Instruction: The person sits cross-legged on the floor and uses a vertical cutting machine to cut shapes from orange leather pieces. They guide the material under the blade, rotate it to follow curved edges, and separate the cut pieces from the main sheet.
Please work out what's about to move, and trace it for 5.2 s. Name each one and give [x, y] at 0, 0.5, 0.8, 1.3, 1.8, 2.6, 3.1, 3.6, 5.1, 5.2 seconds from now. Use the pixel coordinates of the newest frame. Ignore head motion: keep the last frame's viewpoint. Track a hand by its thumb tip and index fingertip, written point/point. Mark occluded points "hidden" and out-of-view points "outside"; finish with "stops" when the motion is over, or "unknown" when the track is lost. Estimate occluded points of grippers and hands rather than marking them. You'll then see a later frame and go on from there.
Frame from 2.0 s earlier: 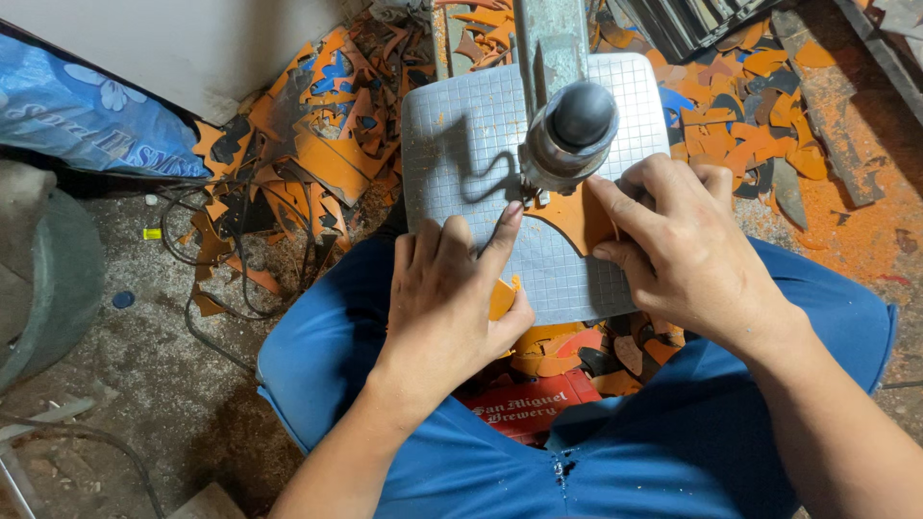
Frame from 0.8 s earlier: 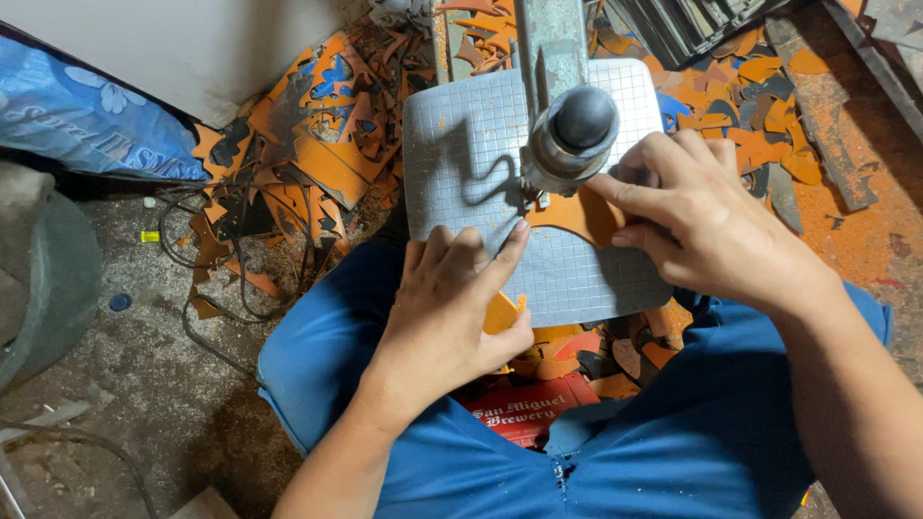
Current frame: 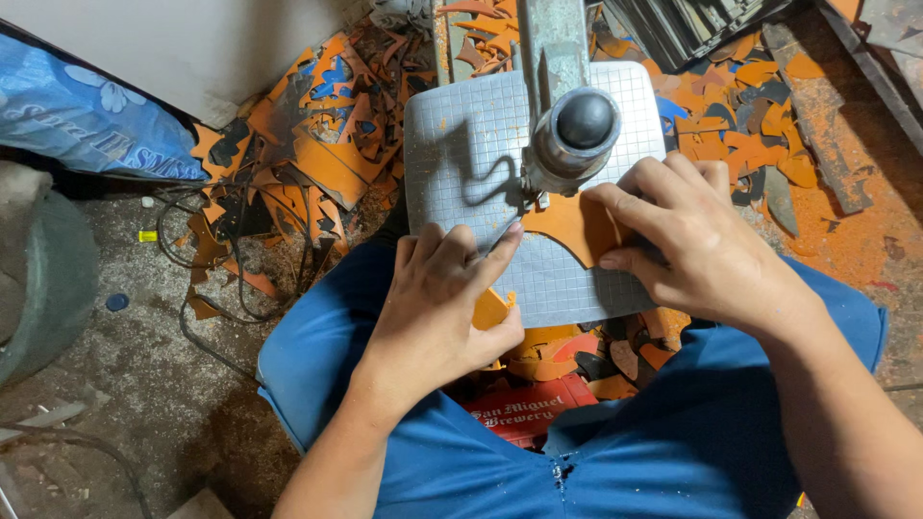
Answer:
small curved orange leather piece: [573, 225] [574, 262] [576, 277] [550, 314] [554, 289] [547, 281] [551, 280] [551, 281] hidden hidden
bunch of small orange leather cutouts: [490, 310] [481, 334] [482, 337] [485, 337] [471, 384] [488, 353] [486, 353] [483, 352] hidden hidden
left hand: [512, 309]/[519, 229] [505, 338]/[521, 261] [503, 343]/[524, 265] [505, 339]/[522, 260] [507, 370]/[494, 320] [515, 345]/[524, 271] [512, 344]/[522, 272] [510, 347]/[525, 271] [490, 305]/[477, 278] [492, 299]/[481, 275]
right hand: [606, 266]/[587, 197] [604, 310]/[593, 238] [596, 335]/[603, 260] [573, 365]/[586, 300] [545, 328]/[590, 295] [579, 325]/[593, 268] [637, 289]/[646, 238] [578, 330]/[589, 268] [609, 308]/[590, 290] [614, 309]/[595, 288]

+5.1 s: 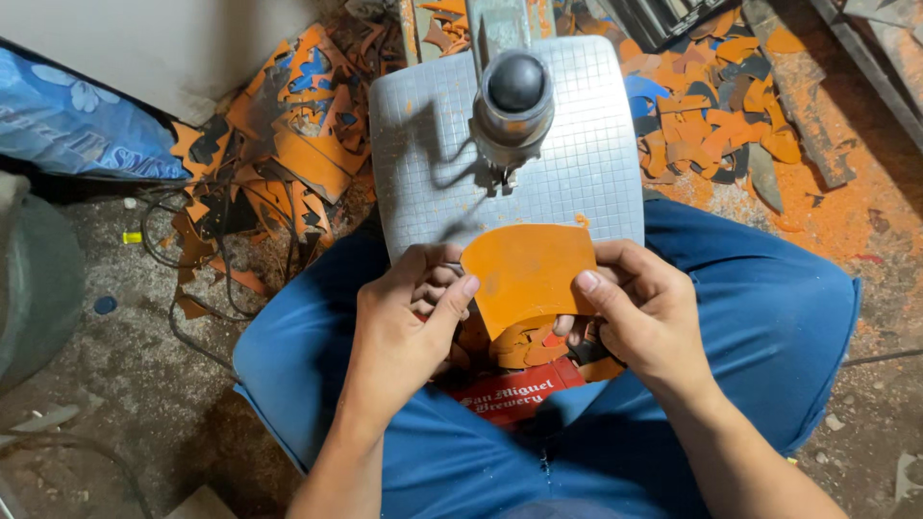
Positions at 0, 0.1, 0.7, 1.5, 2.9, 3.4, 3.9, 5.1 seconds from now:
wide fan-shaped orange leather piece: [529, 274] [532, 270] [495, 261] [487, 241] [474, 225] [474, 223] [473, 220] [481, 222]
left hand: [471, 277]/[460, 253] [474, 271]/[463, 250] [447, 280]/[437, 259] [470, 289]/[467, 226] [446, 265]/[453, 207] [442, 261]/[455, 199] [441, 258]/[455, 194] [459, 256]/[458, 199]
right hand: [588, 279]/[571, 264] [592, 280]/[575, 262] [561, 290]/[559, 250] [535, 270]/[533, 222] [517, 262]/[527, 225] [512, 258]/[529, 229] [507, 256]/[530, 233] [522, 249]/[528, 214]

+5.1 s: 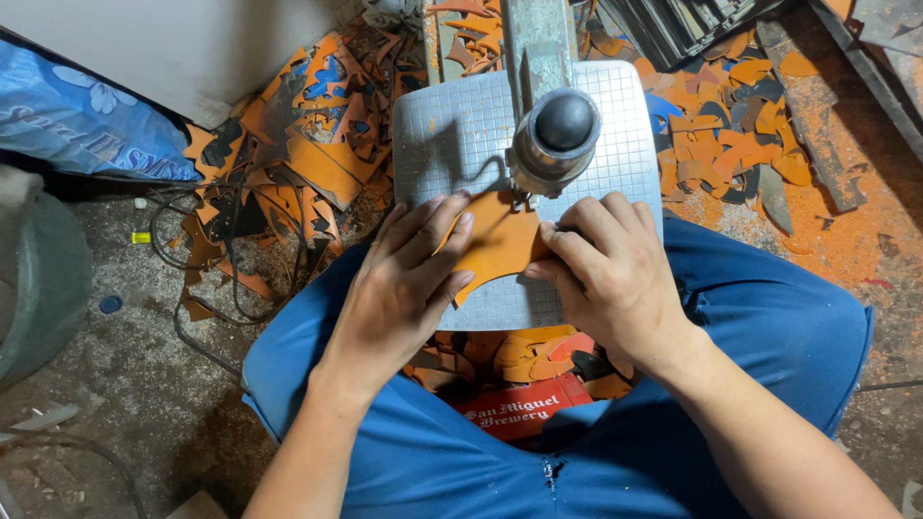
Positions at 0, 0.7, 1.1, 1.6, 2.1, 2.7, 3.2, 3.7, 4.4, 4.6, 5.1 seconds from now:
wide fan-shaped orange leather piece: [492, 242] [504, 249] [505, 249] [510, 248] [517, 247] [524, 250] [524, 248] [526, 251] [528, 250] stops
left hand: [468, 276]/[469, 218] [486, 316]/[475, 244] [492, 328]/[480, 244] [503, 326]/[484, 236] [518, 321]/[487, 234] [528, 316]/[491, 236] [537, 317]/[495, 235] [507, 305]/[498, 242] [517, 304]/[498, 247] [521, 305]/[499, 248] [528, 297]/[498, 246]
right hand: [533, 270]/[541, 236] [549, 262]/[548, 222] [554, 262]/[547, 218] [557, 258]/[553, 214] [568, 252]/[560, 209] [561, 272]/[559, 231] [559, 271]/[562, 220] [565, 263]/[567, 211] [568, 255]/[567, 206] [569, 251]/[568, 204] [549, 288]/[574, 209]

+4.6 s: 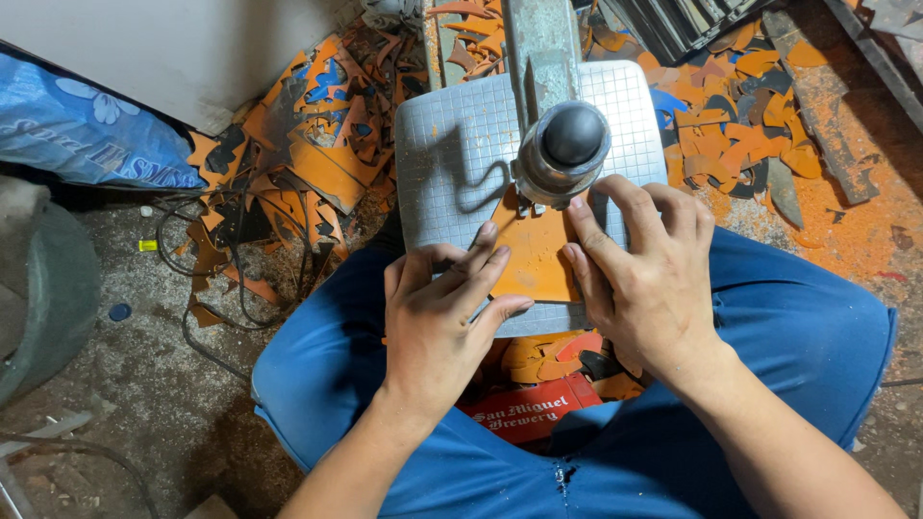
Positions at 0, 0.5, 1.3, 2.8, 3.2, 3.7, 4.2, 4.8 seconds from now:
wide fan-shaped orange leather piece: [532, 249] [533, 245] [539, 242] [542, 235] [543, 234] stops
left hand: [524, 307]/[500, 251] [530, 299]/[500, 248] [543, 296]/[511, 250] [552, 288]/[515, 243] [552, 284]/[515, 241] [551, 284]/[516, 238] stops
right hand: [571, 252]/[570, 205] [552, 290]/[576, 209] [565, 278]/[579, 200] [570, 265]/[577, 188] [568, 263]/[578, 189] stops

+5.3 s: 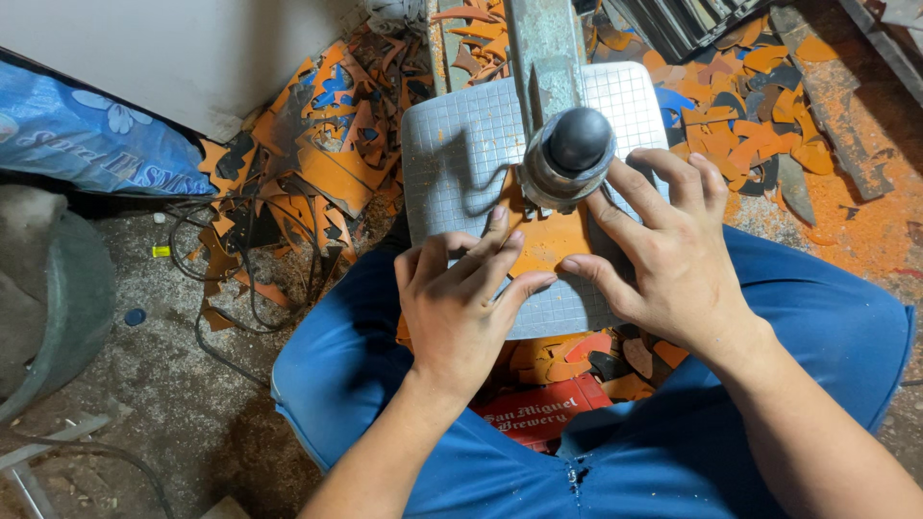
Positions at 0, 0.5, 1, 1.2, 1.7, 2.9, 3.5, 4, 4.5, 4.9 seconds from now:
wide fan-shaped orange leather piece: [544, 228] [543, 225] [542, 224] [542, 223] [538, 219] [540, 211] [539, 209] [537, 205] stops
left hand: [548, 280]/[516, 237] [545, 279]/[514, 233] [543, 277]/[513, 231] [541, 276]/[512, 233] [537, 274]/[511, 227] [535, 264]/[510, 219] [537, 258]/[511, 212] [534, 259]/[507, 205] [531, 255]/[508, 197] [529, 255]/[506, 196]

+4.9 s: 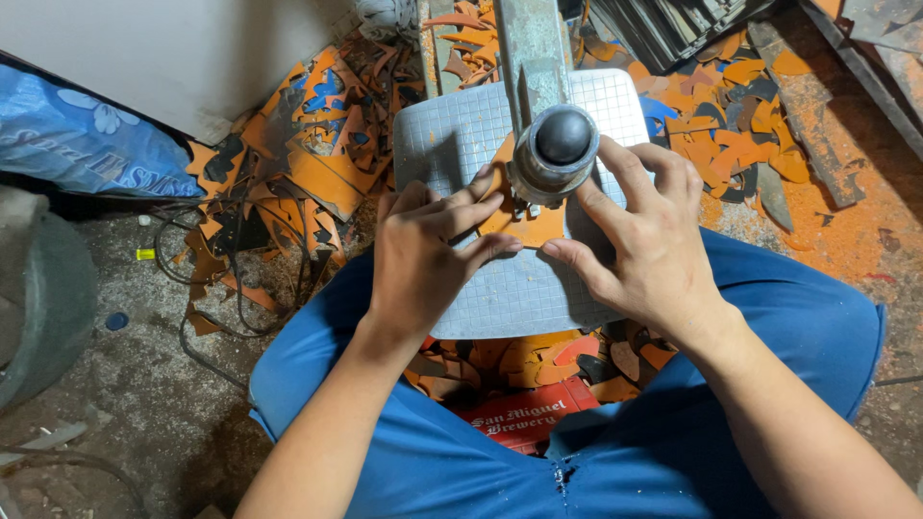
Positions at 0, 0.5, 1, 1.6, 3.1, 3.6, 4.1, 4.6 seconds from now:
wide fan-shaped orange leather piece: [525, 200] [523, 198] [523, 195] [523, 193] [518, 185] [518, 181] stops
left hand: [518, 254]/[496, 196] [517, 255]/[495, 197] [514, 248]/[498, 192] [514, 245]/[494, 185] [512, 223]/[492, 177] [511, 222]/[491, 167] [513, 216]/[491, 173] [515, 216]/[486, 177]
right hand: [549, 251]/[574, 180] [546, 248]/[572, 179] [543, 245]/[569, 182] [546, 241]/[571, 178] [551, 235]/[569, 168] [548, 233]/[573, 180] [547, 230]/[575, 184] [551, 225]/[579, 182]

